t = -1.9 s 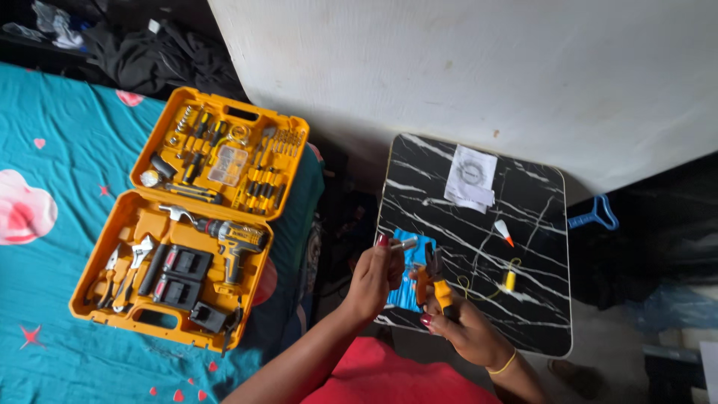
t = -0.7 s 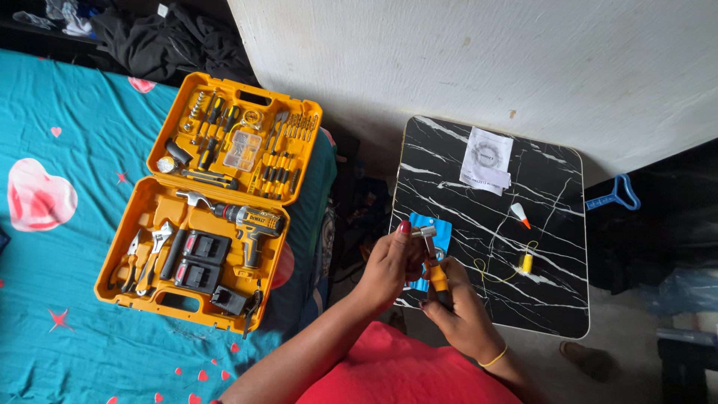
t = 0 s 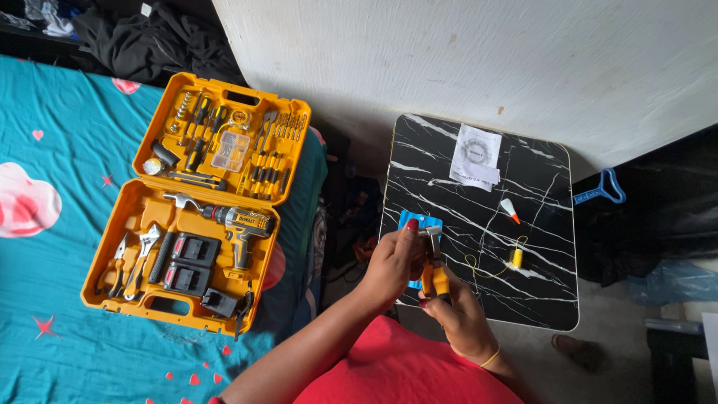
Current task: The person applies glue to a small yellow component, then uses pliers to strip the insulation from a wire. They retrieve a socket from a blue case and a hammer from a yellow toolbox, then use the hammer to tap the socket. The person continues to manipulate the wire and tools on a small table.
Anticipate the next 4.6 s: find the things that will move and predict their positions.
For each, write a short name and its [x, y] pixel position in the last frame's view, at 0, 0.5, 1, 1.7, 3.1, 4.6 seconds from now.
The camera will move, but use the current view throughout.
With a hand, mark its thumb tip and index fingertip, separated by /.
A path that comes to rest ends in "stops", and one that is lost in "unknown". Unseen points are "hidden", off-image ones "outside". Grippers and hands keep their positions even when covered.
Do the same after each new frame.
yellow-handled combination pliers: [436, 275] [437, 293] [470, 280] [444, 294] [459, 313] [470, 276]
small metal socket wrench: [427, 232] [431, 242] [421, 254] [418, 240] [454, 271] [436, 223]
left hand: [410, 223]/[416, 256] [416, 234]/[420, 266] [415, 251]/[419, 270] [400, 227]/[400, 261] [444, 255]/[438, 291] [421, 204]/[406, 240]
right hand: [432, 305]/[421, 286] [440, 331]/[416, 282] [452, 320]/[437, 296] [429, 312]/[435, 284] [490, 352]/[448, 310] [469, 326]/[460, 296]

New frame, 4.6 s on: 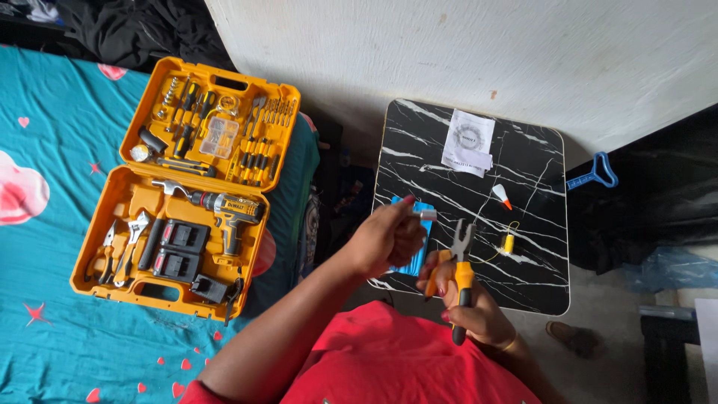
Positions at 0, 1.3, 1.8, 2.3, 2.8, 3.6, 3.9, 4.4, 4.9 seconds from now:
yellow-handled combination pliers: [457, 269] [499, 250] [452, 228] [363, 267] [245, 278] [155, 241] [134, 220] [124, 222] [132, 224]
small metal socket wrench: [423, 215] [445, 264] [393, 225] [324, 246] [199, 277] [138, 269] [121, 246] [128, 246] [129, 243]
left hand: [408, 196]/[392, 232] [429, 237]/[407, 276] [414, 239]/[411, 239] [356, 256]/[331, 268] [216, 274]/[216, 280] [151, 263]/[145, 279] [136, 242]/[125, 251] [132, 246]/[122, 250] [137, 245]/[129, 248]
right hand: [454, 319]/[446, 290] [465, 273]/[458, 267] [442, 242]/[434, 244] [367, 276]/[363, 270] [242, 296]/[238, 273] [174, 239]/[176, 240] [156, 220]/[162, 211] [137, 225]/[134, 204] [143, 228]/[139, 206]

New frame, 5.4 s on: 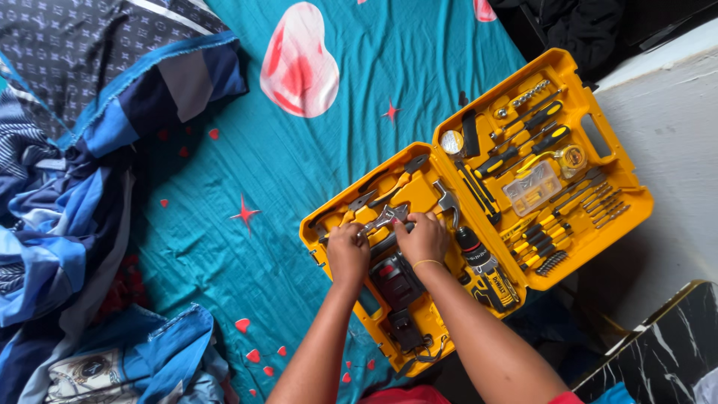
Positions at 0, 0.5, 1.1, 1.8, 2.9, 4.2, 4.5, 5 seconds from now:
small metal socket wrench: [362, 231] [360, 236] [354, 240] outside outside outside outside outside
adjustable wrench with yellow and black handle: [372, 227] [374, 229] [383, 227] [589, 400] outside outside stops
left hand: [360, 236]/[363, 229] [358, 241]/[360, 237] [367, 239]/[353, 252] outside outside outside outside outside
right hand: [397, 223]/[410, 221] [392, 226]/[401, 231] [402, 214]/[400, 218] [641, 399]/[630, 387] outside outside outside outside

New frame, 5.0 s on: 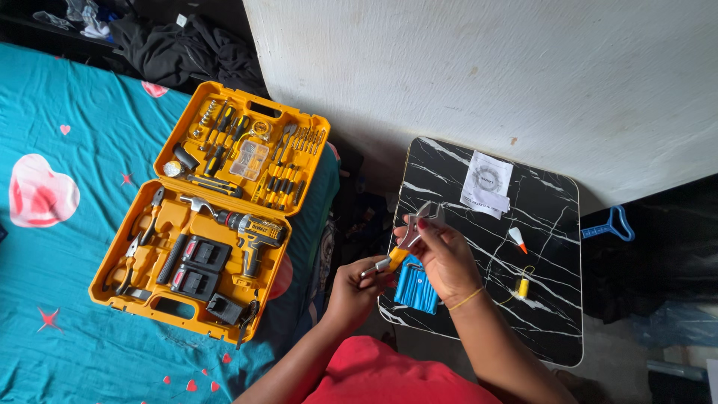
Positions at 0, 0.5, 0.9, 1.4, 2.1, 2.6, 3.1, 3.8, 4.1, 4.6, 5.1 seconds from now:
small metal socket wrench: [377, 267] [382, 249] [372, 230] [388, 233] [383, 235] [385, 243] [391, 244] [418, 253] [432, 255] [448, 260] [444, 260]
adjustable wrench with yellow and black handle: [401, 251] [412, 241] [427, 274] [424, 271] [417, 280] [412, 290] [411, 299] [432, 304] [442, 310] [454, 317] [450, 316]
left hand: [390, 276]/[394, 260] [394, 268]/[396, 256] [358, 234]/[370, 257] [378, 233]/[400, 254] [377, 241]/[409, 249] [381, 250]/[411, 251] [392, 245]/[411, 263] [406, 247]/[422, 257] [417, 247]/[435, 261] [431, 248]/[452, 265] [432, 250]/[443, 271]
right hand: [422, 225]/[408, 219] [409, 246]/[396, 238] [425, 285]/[419, 286] [419, 286]/[416, 281] [415, 291]/[409, 272] [410, 303]/[414, 271] [429, 280]/[413, 279] [435, 265]/[416, 279] [448, 275]/[427, 281] [459, 274]/[437, 289] [457, 283]/[440, 290]

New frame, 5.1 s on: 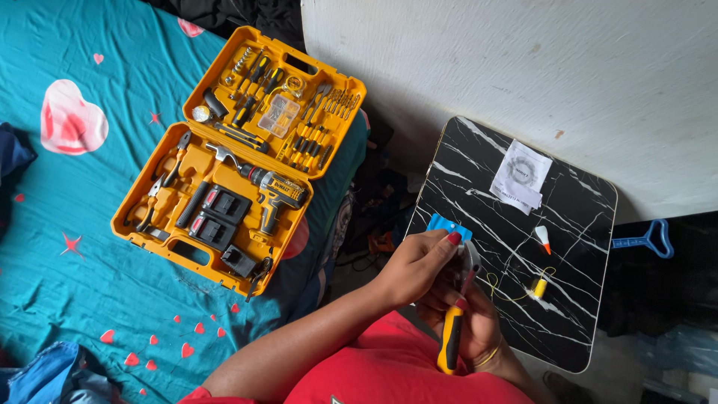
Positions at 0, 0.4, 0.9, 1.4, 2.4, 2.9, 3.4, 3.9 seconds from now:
small metal socket wrench: [462, 249] [459, 244] [455, 238] [453, 238] [444, 241] [438, 245] [450, 244] [452, 251]
adjustable wrench with yellow and black handle: [458, 306] [453, 305] [447, 300] [447, 301] [439, 299] [431, 303] [455, 300] [465, 304]
left hand: [452, 237]/[459, 261] [447, 235]/[453, 262] [449, 229]/[443, 263] [442, 228]/[439, 264] [431, 235]/[424, 263] [427, 243]/[432, 256] [442, 254]/[435, 264] [444, 264]/[445, 271]
right hand: [470, 274]/[451, 279] [491, 270]/[435, 291] [439, 268]/[454, 269] [445, 267]/[462, 263] [439, 265]/[447, 266] [432, 274]/[444, 267] [455, 272]/[460, 257] [459, 278]/[464, 266]

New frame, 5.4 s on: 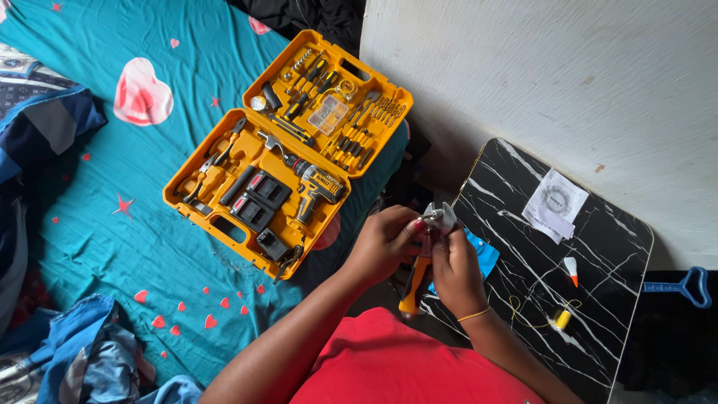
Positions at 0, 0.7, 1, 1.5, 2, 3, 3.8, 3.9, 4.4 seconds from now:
small metal socket wrench: [430, 220] [423, 232] [427, 232] [430, 233] stops
adjustable wrench with yellow and black handle: [423, 263] [429, 286] [431, 287] [433, 287] stops
left hand: [421, 223]/[424, 226] [417, 239]/[418, 242] [418, 239]/[420, 244] [421, 239]/[424, 243] [423, 242]/[425, 245] [431, 242]/[426, 248] [423, 239]/[423, 246] [425, 239]/[425, 244] [427, 234]/[427, 243]
right hand: [436, 237]/[432, 228] [428, 255]/[433, 254] [430, 256]/[436, 256] [432, 260]/[441, 247] [433, 264]/[441, 256] [436, 256]/[442, 257] stops

